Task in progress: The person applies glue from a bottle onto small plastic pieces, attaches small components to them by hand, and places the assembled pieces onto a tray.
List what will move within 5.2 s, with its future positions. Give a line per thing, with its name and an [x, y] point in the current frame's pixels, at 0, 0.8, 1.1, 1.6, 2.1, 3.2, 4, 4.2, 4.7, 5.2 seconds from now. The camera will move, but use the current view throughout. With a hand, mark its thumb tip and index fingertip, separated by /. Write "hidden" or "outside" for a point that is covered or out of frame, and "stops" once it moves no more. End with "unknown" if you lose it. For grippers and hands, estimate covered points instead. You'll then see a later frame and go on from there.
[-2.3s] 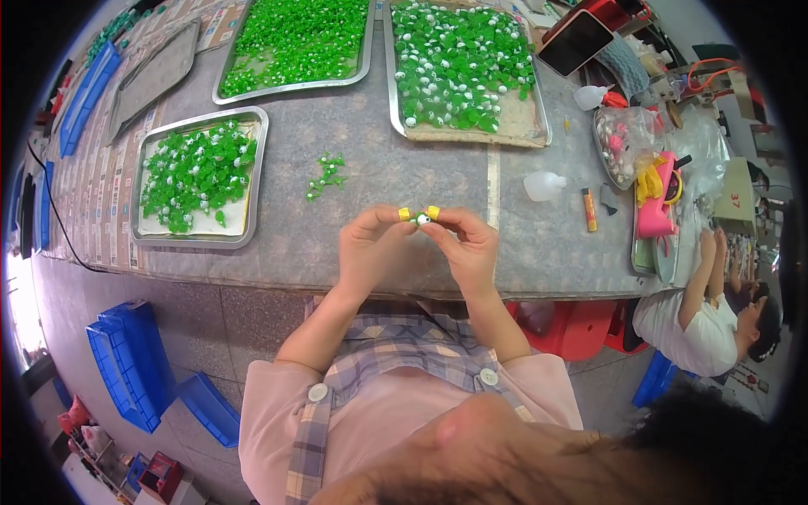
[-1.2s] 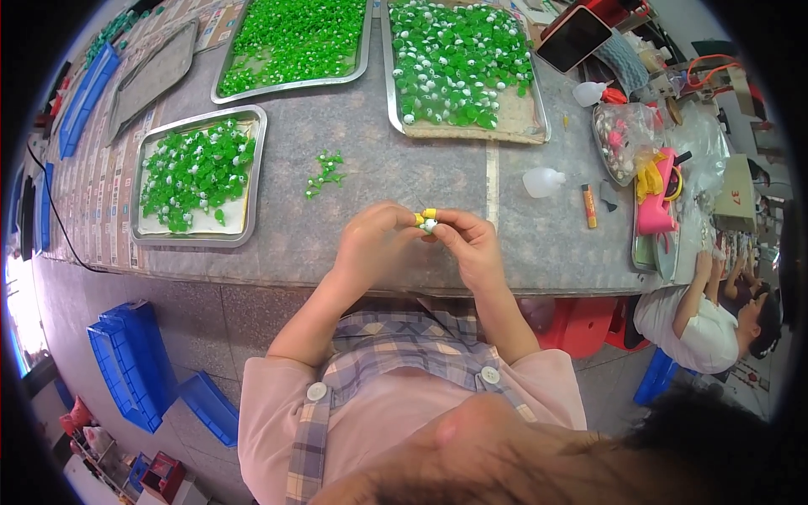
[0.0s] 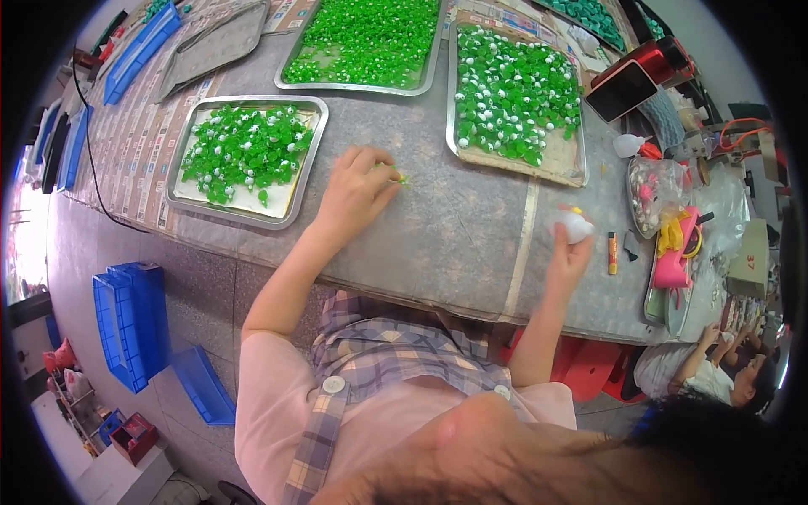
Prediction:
translucent white glue bottle: [573, 227] [507, 235] [541, 250] [520, 255] [525, 254] [557, 238] [571, 220] stops
small green plastic piece: [403, 181] [441, 216] [442, 223] [444, 225] [444, 222] [439, 218] [427, 210] [421, 208] [449, 224] [453, 232]
left hand: [394, 187]/[393, 179] [433, 219]/[431, 211] [434, 217]/[438, 215] [436, 219]/[441, 218] [437, 216]/[435, 223] [432, 217]/[434, 207] [421, 211]/[423, 202] [415, 210]/[417, 201] [438, 217]/[442, 210] [445, 228]/[448, 222]
right hand: [556, 223]/[569, 208] [500, 245]/[500, 219] [527, 256]/[546, 241] [513, 260]/[536, 247] [521, 256]/[540, 247] [547, 242]/[562, 234] [498, 151]/[504, 145] [489, 147]/[495, 141] [467, 237]/[468, 222] [467, 240]/[464, 225]

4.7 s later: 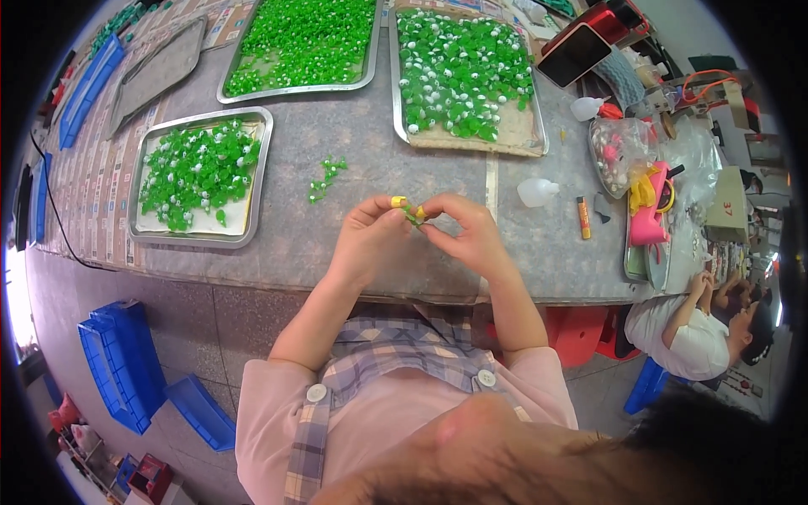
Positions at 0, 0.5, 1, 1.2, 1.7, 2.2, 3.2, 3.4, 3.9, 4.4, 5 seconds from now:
translucent white glue bottle: [535, 192] [535, 192] [535, 192] [535, 192] [535, 192] [535, 192] [535, 192] [535, 192] [538, 192] [494, 208] [500, 242]
small green plastic piece: [409, 216] [414, 223] [414, 220] [414, 223] [417, 229] [418, 230] hidden hidden hidden hidden hidden
small green plastic piece: hidden hidden hidden hidden hidden hidden hidden hidden hidden [398, 192] [408, 218]
left hand: [397, 211]/[401, 202] [406, 220]/[408, 213] [403, 220]/[406, 213] [405, 225]/[405, 219] [409, 230]/[410, 227] [414, 233]/[409, 228] [331, 170]/[325, 160] [353, 177]/[348, 166] [389, 183]/[382, 173] [395, 195]/[395, 189] [400, 217]/[406, 210]
right hand: [430, 226]/[429, 211] [431, 229]/[426, 214] [431, 226]/[429, 211] [430, 227]/[428, 215] [432, 234]/[428, 216] [434, 229]/[424, 218] [576, 209]/[585, 200] [569, 206]/[575, 198] [528, 189]/[546, 178] [487, 213]/[497, 193] [497, 252]/[519, 229]

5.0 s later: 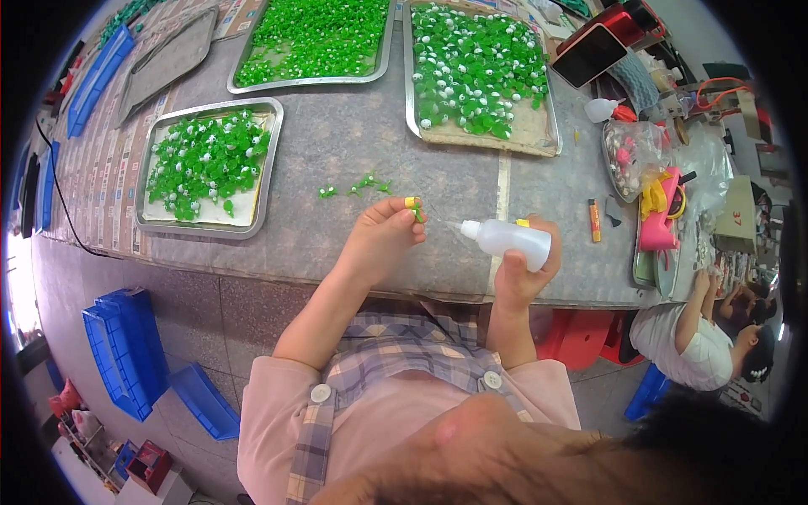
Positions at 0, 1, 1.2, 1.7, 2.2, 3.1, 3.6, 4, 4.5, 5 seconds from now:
translucent white glue bottle: [511, 241] [504, 235] [502, 234] [504, 238] [520, 231] [549, 187] stops
small green plastic piece: [418, 212] [416, 212] [416, 211] [414, 212] [414, 209] [408, 205] [402, 206] [426, 219] stops
round green and white plastic component: hidden hidden hidden hidden hidden hidden [437, 176] [437, 219] stops
left hand: [409, 211]/[416, 204] [408, 208]/[409, 216] [407, 208]/[408, 218] [408, 214]/[405, 204] [406, 213]/[405, 202] [397, 204]/[398, 194] [395, 207]/[398, 197] [417, 217]/[421, 209] [413, 214]/[416, 205] [417, 219]/[417, 212]
right hand: [507, 250]/[530, 228] [499, 240]/[522, 223] [497, 238]/[519, 223] [504, 243]/[520, 229] [516, 235]/[532, 224] [473, 120]/[464, 106] [444, 180]/[443, 161] [441, 223]/[437, 207] [443, 228]/[441, 211] [444, 222]/[443, 206]

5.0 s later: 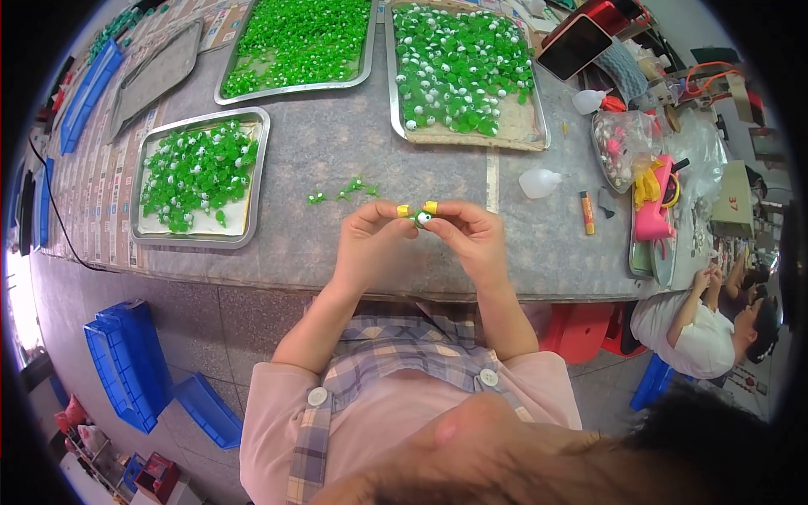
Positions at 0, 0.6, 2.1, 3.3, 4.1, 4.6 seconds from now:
translucent white glue bottle: [538, 183] [538, 183] [538, 183] [516, 224] [488, 241] [495, 236]
small green plastic piece: [371, 191] [371, 191] [379, 211] [405, 217] stops
left hand: [407, 221]/[406, 214] [415, 230]/[414, 224] [361, 215]/[365, 197] [396, 215]/[400, 210] [398, 213]/[401, 218] [397, 211]/[397, 221]
right hand: [433, 222]/[431, 207] [441, 233]/[436, 214] [389, 214]/[390, 204] [502, 237]/[521, 214] [475, 248]/[501, 230] [487, 242]/[508, 228]

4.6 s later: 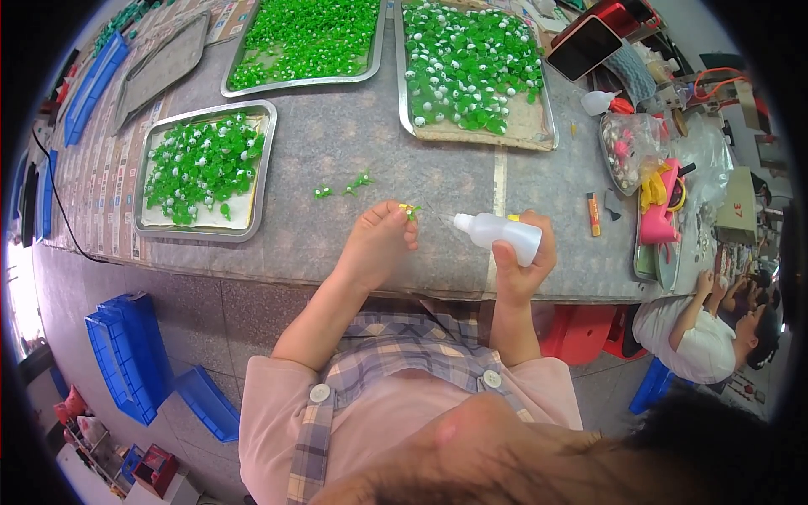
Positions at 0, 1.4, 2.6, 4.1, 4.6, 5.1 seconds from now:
translucent white glue bottle: [502, 235] [546, 182] [547, 191] stops
small green plastic piece: [412, 212] [400, 204] [386, 200] [422, 219] [427, 227] [433, 232]
left hand: [403, 208]/[403, 218] [392, 206]/[394, 195] [377, 202]/[379, 193] [413, 219]/[415, 213] [419, 232]/[416, 227] [426, 234]/[421, 229]
right hand: [494, 241]/[515, 227] [540, 186]/[554, 170] [449, 119]/[448, 110] [438, 226]/[441, 211] [444, 232]/[443, 220] [450, 235]/[449, 219]

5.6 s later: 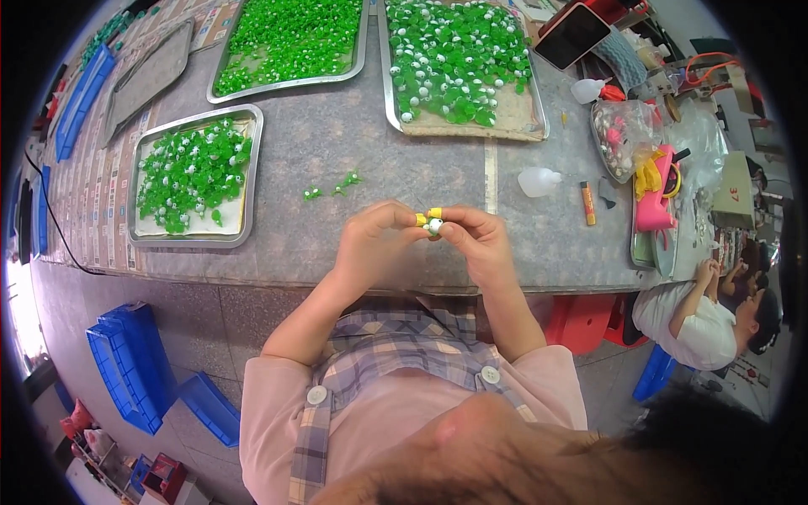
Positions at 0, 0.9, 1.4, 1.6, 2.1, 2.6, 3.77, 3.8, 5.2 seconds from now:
translucent white glue bottle: [537, 182] [537, 182] [537, 182] [537, 182] [520, 203] [494, 230] [493, 225] [495, 226] [530, 174]
small green plastic piece: [352, 177] [352, 176] [386, 196] [401, 205] [407, 213] [398, 209] [398, 207] [398, 207] [385, 198]
left hand: [421, 229]/[417, 224] [219, 182]/[207, 176] [390, 211]/[388, 200] [391, 205]/[396, 198] [395, 205]/[400, 199] [390, 206]/[394, 203] [390, 203]/[393, 211] [391, 204]/[394, 209] [378, 199]/[380, 191]
right hand: [443, 227]/[434, 212] [369, 181]/[372, 168] [417, 214]/[423, 205] [535, 198]/[555, 192] [506, 208]/[518, 187] [485, 239]/[511, 216] [483, 229]/[507, 213] [486, 230]/[509, 213] [555, 165]/[579, 155]

